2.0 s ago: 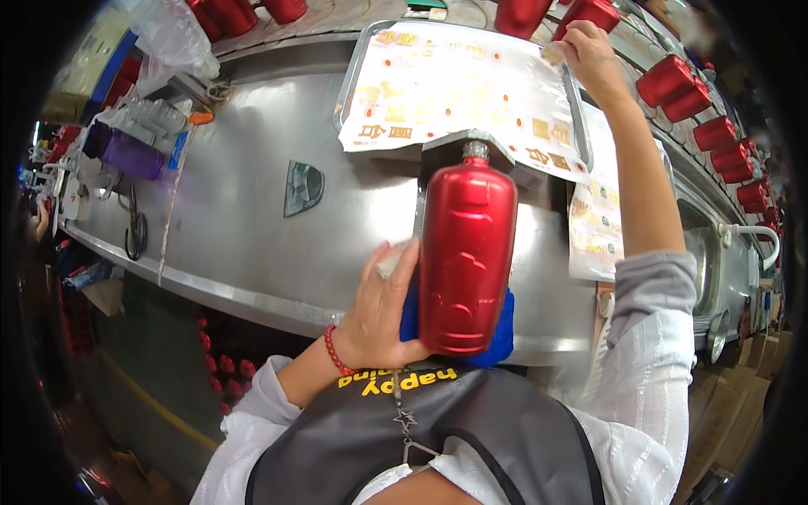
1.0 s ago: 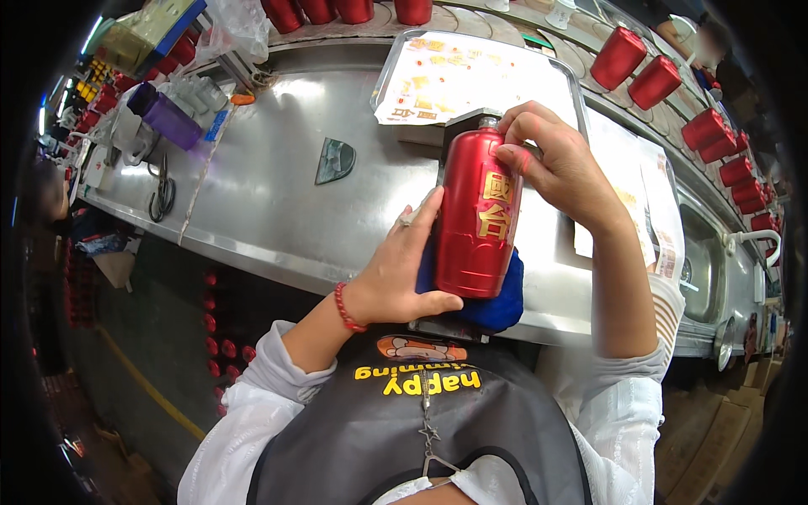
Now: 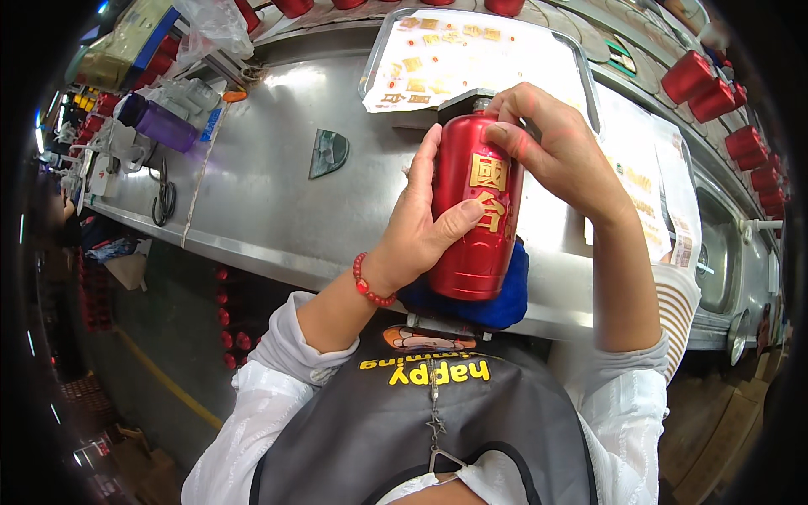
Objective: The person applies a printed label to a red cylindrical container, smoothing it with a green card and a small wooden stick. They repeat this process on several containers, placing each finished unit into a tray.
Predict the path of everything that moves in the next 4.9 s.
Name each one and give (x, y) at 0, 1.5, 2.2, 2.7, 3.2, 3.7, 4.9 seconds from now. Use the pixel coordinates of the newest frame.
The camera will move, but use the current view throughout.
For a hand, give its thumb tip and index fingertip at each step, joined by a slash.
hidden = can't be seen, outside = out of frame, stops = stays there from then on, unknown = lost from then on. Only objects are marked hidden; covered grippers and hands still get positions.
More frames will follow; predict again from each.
left hand: (478, 201)/(440, 131) (463, 185)/(441, 130) (470, 142)/(459, 121) (478, 128)/(463, 120) (485, 129)/(462, 121) (487, 226)/(504, 171) (457, 226)/(471, 178)
right hand: (493, 129)/(504, 124) (513, 203)/(524, 144) (493, 217)/(526, 146) (494, 216)/(526, 146) (493, 216)/(526, 147) (527, 191)/(556, 128) (521, 130)/(527, 113)

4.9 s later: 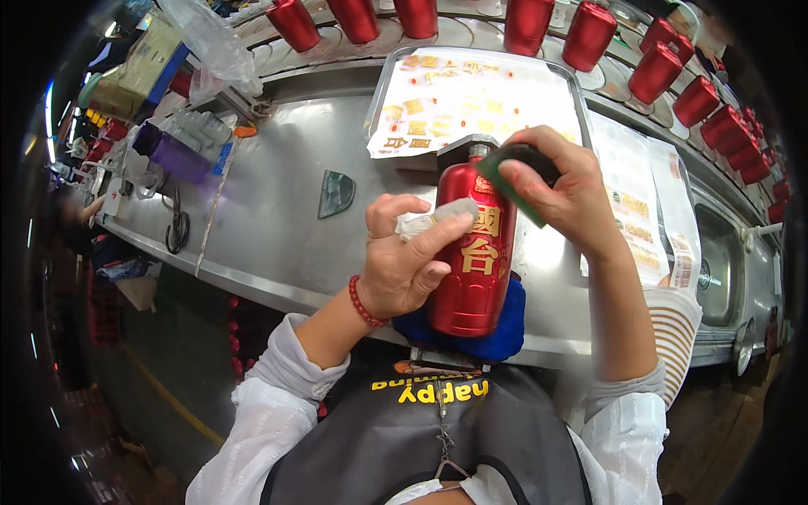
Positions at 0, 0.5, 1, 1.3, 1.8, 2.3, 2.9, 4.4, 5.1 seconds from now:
gold character decal: (481, 232) (481, 236) (479, 214) (481, 230) (478, 230) (481, 234) (483, 236) (476, 234) hidden
green scraper card: (518, 177) (518, 234) (486, 263) (500, 264) (519, 264) (520, 267) hidden (530, 195) hidden
left hand: (453, 270)/(465, 224) (472, 212)/(456, 166) (437, 196)/(446, 164) (461, 343)/(427, 233) (464, 343)/(431, 236) (463, 251)/(493, 192) (454, 253)/(439, 179) (467, 187)/(474, 165) (466, 314)/(450, 210)
right hand: (511, 176)/(517, 158) (516, 209)/(518, 208) (476, 265)/(469, 248) (491, 286)/(485, 264) (521, 243)/(516, 239) (524, 243)/(516, 240) (474, 213)/(521, 155) (520, 169)/(513, 160) (545, 193)/(555, 181)

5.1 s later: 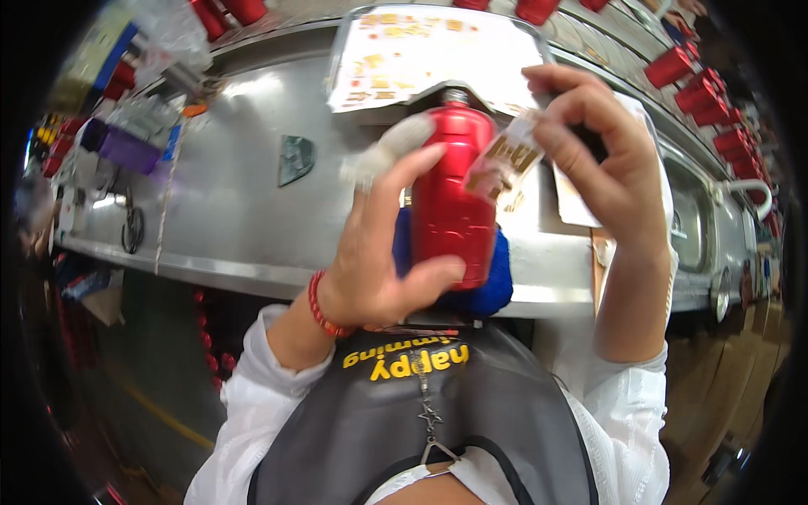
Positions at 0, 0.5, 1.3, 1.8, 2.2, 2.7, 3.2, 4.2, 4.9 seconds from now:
gold character decal: (505, 160) (499, 164) (490, 171) (460, 179) (456, 178) (457, 178) stops
left hand: (459, 262)/(434, 150) (439, 260)/(442, 186) (423, 267)/(398, 160) (455, 204)/(415, 131) (436, 186)/(412, 126) (443, 188)/(413, 126) (449, 200)/(416, 126) (422, 152)/(424, 117) (434, 147)/(430, 115)
right hand: (535, 129)/(544, 118) (606, 114)/(612, 115) (515, 122)/(518, 126) (464, 131)/(483, 128) (461, 131)/(481, 126) (460, 130)/(479, 127) (462, 130)/(483, 129) (475, 163)/(498, 122) unknown

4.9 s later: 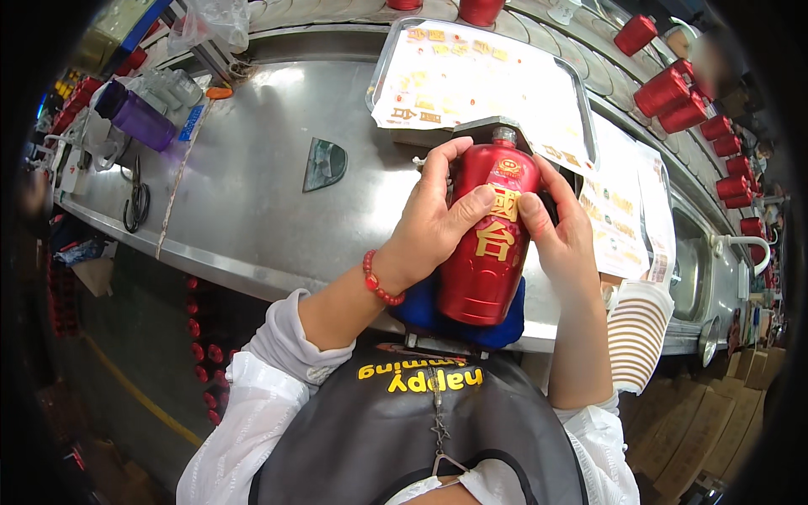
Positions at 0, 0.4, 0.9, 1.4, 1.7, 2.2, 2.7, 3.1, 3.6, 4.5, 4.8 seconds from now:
left hand: (479, 183)/(474, 147) (469, 175)/(476, 148) (486, 197)/(470, 146) (489, 237)/(460, 154) (488, 233)/(460, 156) (483, 230)/(459, 156) (492, 180)/(478, 142) (496, 163)/(486, 146) (501, 200)/(518, 158) (496, 241)/(519, 199) (501, 252)/(518, 197)

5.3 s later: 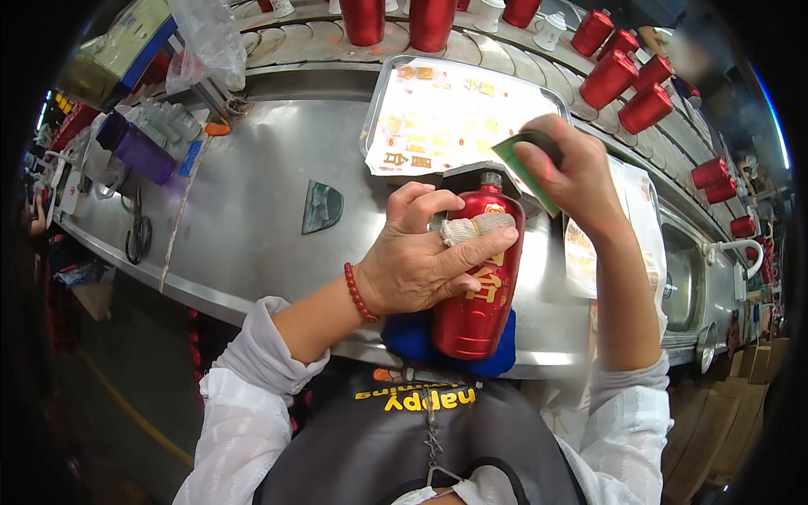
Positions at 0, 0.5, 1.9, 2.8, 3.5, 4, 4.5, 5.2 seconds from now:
red bottle: (478, 270) (473, 269) (479, 273) (478, 270) (477, 267) (462, 269) (466, 272) (477, 275)
gold character decal: (486, 266) (485, 253) (483, 257) (482, 254) (479, 262) (455, 269) (462, 270) (486, 259)
green scraper card: (529, 164) (476, 274) (553, 298) (514, 296) hidden hidden hidden hidden
gold strip decal with green emblem: hidden hidden hidden hidden (600, 203) (589, 182) (590, 179) (613, 233)
left hand: (484, 287)/(505, 237) (452, 291)/(453, 232) (478, 345)/(504, 299) (455, 351)/(476, 299) (451, 278)/(463, 225) (421, 273)/(431, 220) (427, 267)/(436, 214) (484, 310)/(515, 263)
right hand: (520, 154)/(526, 144) (492, 287)/(486, 269) (543, 297)/(555, 284) (505, 300)/(514, 282) (624, 198)/(609, 194) (610, 172)/(609, 157) (613, 160)/(616, 157) (667, 211)/(679, 218)

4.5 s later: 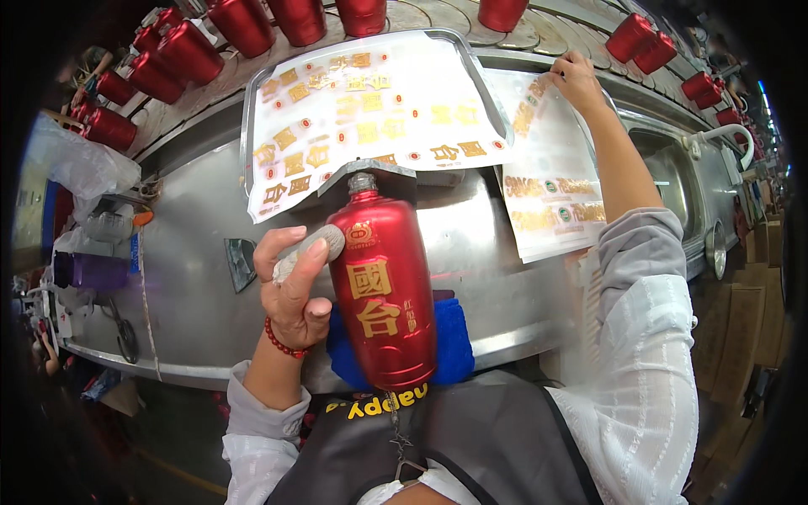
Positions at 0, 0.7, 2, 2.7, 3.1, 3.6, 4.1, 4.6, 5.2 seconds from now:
gold strip decal with green emblem: (530, 105) (548, 190) (415, 361) (414, 315) stops
left hand: (328, 308)/(323, 243) (394, 344)/(420, 275) (368, 385)/(371, 374) (363, 331)/(357, 342) (364, 329)/(362, 337) (366, 330)/(359, 338) (381, 338)/(334, 282) (390, 333)/(337, 272) (394, 331)/(337, 270)
right hand: (550, 76)/(553, 71) (620, 138)/(641, 142) (495, 345)/(518, 335) (480, 295)/(492, 298) (478, 294)/(490, 297) (472, 295)/(487, 296) (436, 322)/(445, 248) (421, 331)/(436, 246) (424, 333)/(438, 244)

